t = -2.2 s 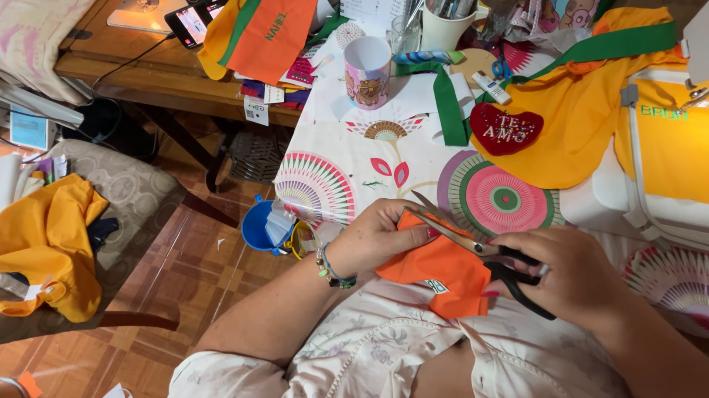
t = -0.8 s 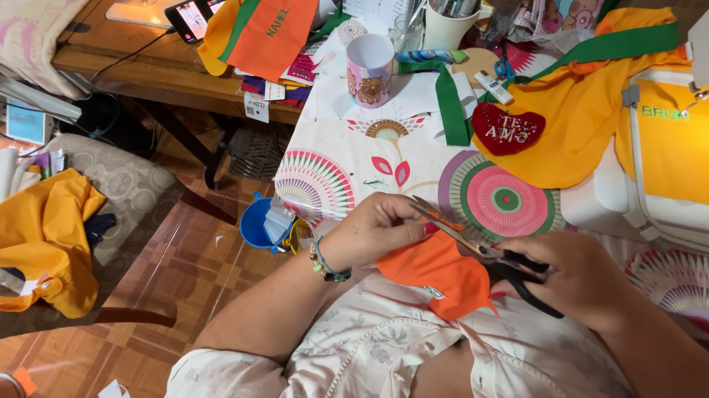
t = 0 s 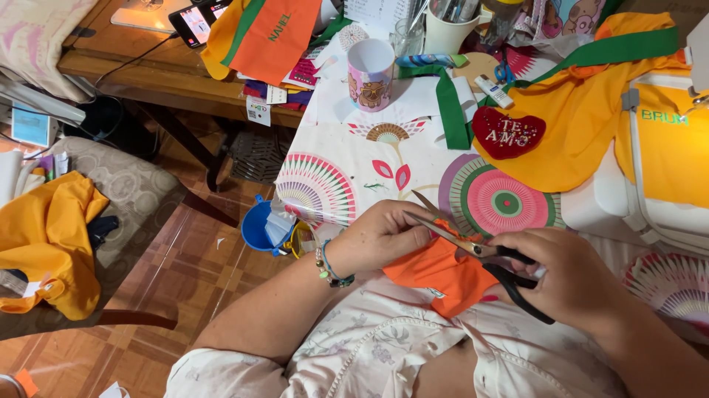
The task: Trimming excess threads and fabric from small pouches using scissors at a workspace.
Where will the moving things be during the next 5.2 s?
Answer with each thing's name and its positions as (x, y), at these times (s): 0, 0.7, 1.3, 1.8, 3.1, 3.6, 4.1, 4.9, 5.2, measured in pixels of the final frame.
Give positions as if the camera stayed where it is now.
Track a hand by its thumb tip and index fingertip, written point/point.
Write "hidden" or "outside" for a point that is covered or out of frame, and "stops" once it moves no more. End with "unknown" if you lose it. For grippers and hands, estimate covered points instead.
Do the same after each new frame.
orange pouch with green trim, embroidered BRUNELLA: (441, 273) (442, 264) (436, 250) (432, 249) (470, 285) hidden hidden (421, 242) (384, 199)
black-handled scissors: (480, 250) (479, 243) (460, 216) (447, 199) (535, 269) hidden hidden (447, 187) (433, 154)
thin orange fabric scrap: hidden hidden (443, 208) (428, 187) (307, 160) hidden hidden hidden hidden
left hand: (431, 229)/(452, 233) (432, 223)/(414, 240) (428, 210)/(426, 222) (417, 213)/(431, 223) (296, 150)/(300, 133) (300, 215)/(300, 213) (283, 225)/(283, 229) (387, 271)/(406, 205) (368, 218)/(369, 189)
right hand: (494, 276)/(488, 252) (491, 273)/(484, 242) (477, 252)/(471, 222) (459, 235)/(449, 203) (579, 310)/(562, 279) unknown

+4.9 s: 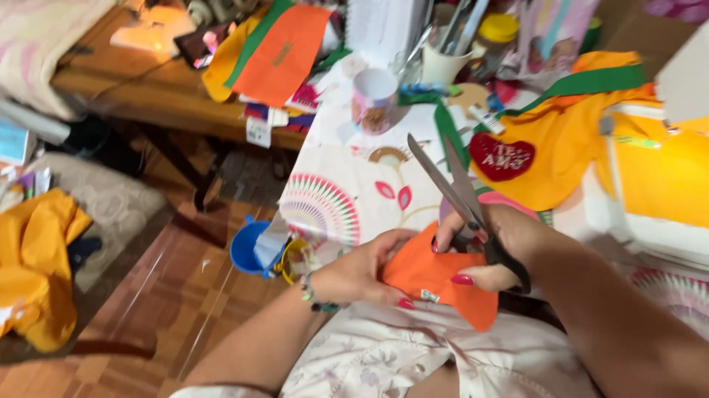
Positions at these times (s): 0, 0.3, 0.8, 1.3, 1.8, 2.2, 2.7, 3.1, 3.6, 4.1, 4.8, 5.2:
orange pouch with green trim, embroidered BRUNELLA: (441, 274) (400, 230) (408, 240) (446, 226) (466, 249) (508, 260) (482, 260) (559, 346) (541, 312) (473, 246) (424, 263) (429, 232)
black-handled scissors: (474, 223) (445, 187) (452, 202) (444, 179) stops
left hand: (407, 304)/(422, 237) (385, 250)/(385, 220) (407, 240)/(421, 191) (420, 224)/(409, 218) (394, 215)/(413, 210) (463, 253)/(482, 242) (439, 281)/(458, 264) (476, 280)/(478, 274) (513, 265)/(504, 228) (430, 233)/(433, 224) (386, 233)/(387, 225) (442, 165)/(455, 132)
right hand: (455, 273)/(440, 241) (455, 215)/(458, 181) (462, 186)/(464, 189) (501, 174)/(509, 163) (484, 216)/(498, 176) (487, 306)/(496, 211) (500, 312)/(482, 244) (595, 336)/(574, 269) (540, 239)/(534, 203) (548, 271)/(563, 195) (520, 224)/(518, 210) (498, 184)/(499, 165)

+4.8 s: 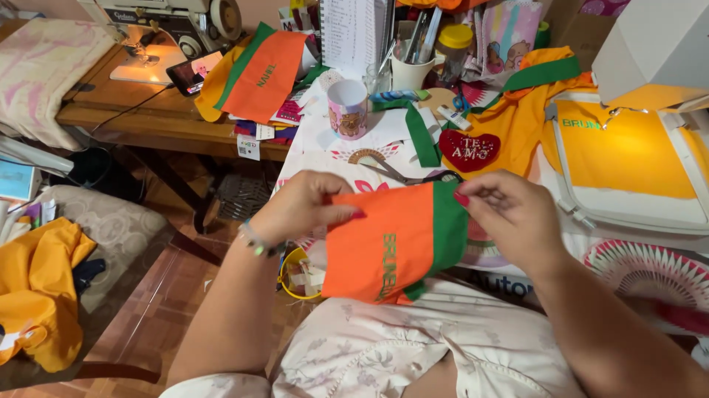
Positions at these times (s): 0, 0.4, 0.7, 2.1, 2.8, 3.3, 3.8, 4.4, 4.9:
orange pouch with green trim, embroidered BRUNELLA: (390, 241) (398, 218) (403, 212) (402, 222) (403, 227) (403, 228) (410, 229) stops
left hand: (354, 218)/(356, 211) (403, 156)/(411, 127) (436, 163)/(436, 124) (417, 179)/(420, 179) (420, 181)/(422, 181) (414, 178)/(418, 178) (420, 175)/(424, 178) (419, 177)/(423, 180) (424, 180)/(431, 181)
right hand: (470, 198)/(466, 186) (456, 170)/(455, 153) (453, 166)/(452, 149) (463, 148)/(461, 141) (455, 145)/(454, 143) (450, 158)/(457, 158) (446, 170)/(450, 168) (432, 180)/(432, 177) (445, 176)/(452, 173)

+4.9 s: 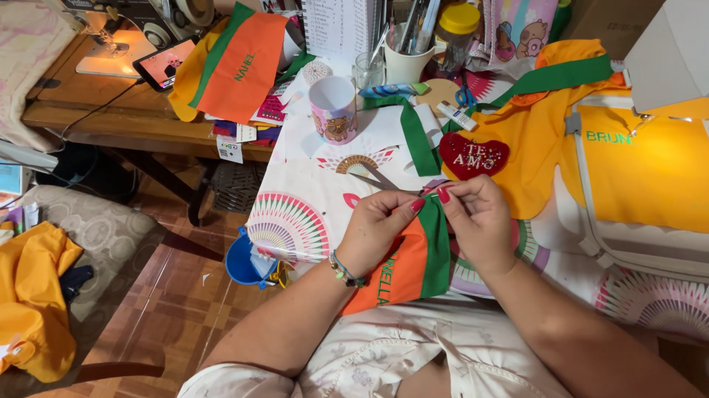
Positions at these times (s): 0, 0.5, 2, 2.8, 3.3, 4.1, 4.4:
orange pouch with green trim, embroidered BRUNELLA: (408, 260) (414, 259) (421, 263) (400, 280) (409, 261) (397, 257) (395, 255)
left hand: (420, 204)/(427, 204) (423, 201)/(436, 198) (427, 206)/(440, 204) (425, 228)/(437, 227) (404, 221)/(406, 196) (392, 213)/(392, 206) (389, 211)/(391, 207)
right hand: (444, 195)/(452, 192) (443, 186)/(451, 181) (453, 204)/(454, 194) (455, 222)/(452, 223) (467, 202)/(475, 203) (473, 165)/(463, 152) (452, 156)/(454, 147)

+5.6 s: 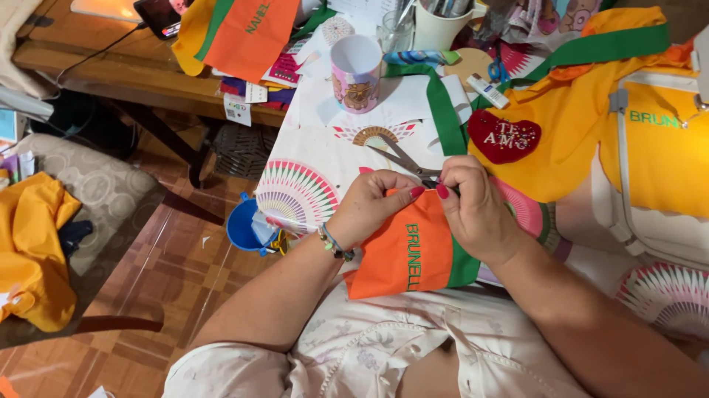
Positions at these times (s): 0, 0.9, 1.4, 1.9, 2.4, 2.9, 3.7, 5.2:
orange pouch with green trim, embroidered BRUNELLA: (412, 249) (413, 249) (413, 253) (414, 254) (421, 252) (426, 230) (426, 223) (416, 227)
left hand: (421, 189)/(424, 189) (423, 194)/(424, 198) (418, 201)/(426, 198) (414, 198)/(425, 199) (421, 197)/(434, 201) (400, 182)/(409, 172) (394, 170)/(394, 165) (388, 165)/(388, 166)
right hand: (444, 185)/(449, 185) (434, 201)/(444, 200) (442, 201)/(446, 200) (443, 204)/(448, 201) (444, 202)/(444, 187) (457, 187)/(461, 183) (463, 169)/(464, 167) (462, 142)/(458, 138)

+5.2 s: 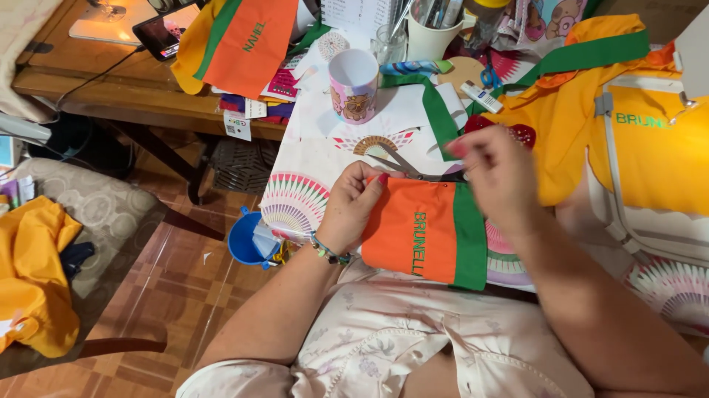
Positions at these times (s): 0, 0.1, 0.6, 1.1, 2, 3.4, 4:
orange pouch with green trim, embroidered BRUNELLA: (423, 232) (419, 234) (417, 240) (419, 240) (418, 243) (430, 240) (467, 249)
small sewing pin: hidden (409, 172) (412, 186) (412, 188) (408, 198) hidden hidden
left hand: (392, 173)/(393, 173) (389, 174)/(390, 174) (390, 181)/(389, 182) (393, 182)/(391, 184) (392, 185)/(390, 190) (397, 184)/(389, 172) (447, 198)/(444, 171)
right hand: (463, 147)/(459, 144) (427, 167)/(425, 164) (427, 185)/(428, 184) (424, 188)/(425, 186) (419, 194)/(420, 194) (422, 193)/(422, 179) (470, 205)/(471, 194)

